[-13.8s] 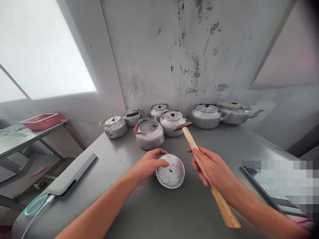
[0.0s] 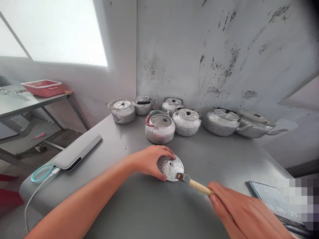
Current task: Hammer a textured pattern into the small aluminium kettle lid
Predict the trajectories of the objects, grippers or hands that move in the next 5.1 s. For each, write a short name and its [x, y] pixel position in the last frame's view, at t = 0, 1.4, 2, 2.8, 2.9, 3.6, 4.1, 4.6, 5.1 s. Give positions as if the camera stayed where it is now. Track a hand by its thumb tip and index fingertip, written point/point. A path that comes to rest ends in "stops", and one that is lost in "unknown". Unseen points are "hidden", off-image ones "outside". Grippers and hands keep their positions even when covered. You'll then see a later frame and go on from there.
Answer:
wooden-handled hammer: [212, 193] [217, 182] [217, 182] [211, 182] [209, 181] [209, 178] [211, 178] [213, 179] [224, 179]
left hand: [166, 181]/[178, 161] [166, 183]/[177, 162] [173, 165]/[174, 160] [178, 157]/[171, 157] [178, 157]/[171, 157] [174, 153]/[170, 156] [174, 152]/[171, 156] [174, 152]/[170, 156] [176, 155]/[173, 158]
right hand: [207, 196]/[214, 206] [196, 163]/[208, 186] [197, 168]/[206, 186] [196, 172]/[204, 185] [196, 171]/[204, 184] [196, 167]/[202, 181] [196, 165]/[201, 180] [197, 168]/[203, 183] [210, 167]/[220, 182]

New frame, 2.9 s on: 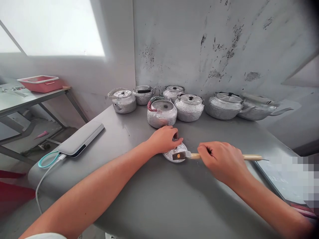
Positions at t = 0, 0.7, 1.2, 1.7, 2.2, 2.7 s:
wooden-handled hammer: [215, 157] [215, 155] [218, 155] [219, 155] [231, 152] [221, 158]
right hand: [202, 150]/[211, 161] [202, 146]/[208, 158] [201, 144]/[207, 157] [202, 147]/[209, 160] [216, 144]/[227, 156] [205, 153]/[212, 164]

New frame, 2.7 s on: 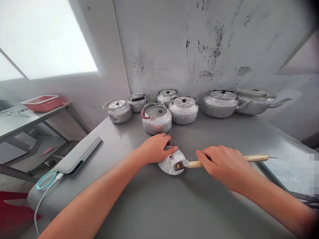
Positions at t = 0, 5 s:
small round aluminium kettle lid: [171, 161] [168, 171]
left hand: [177, 148]/[169, 149] [173, 164]/[164, 162]

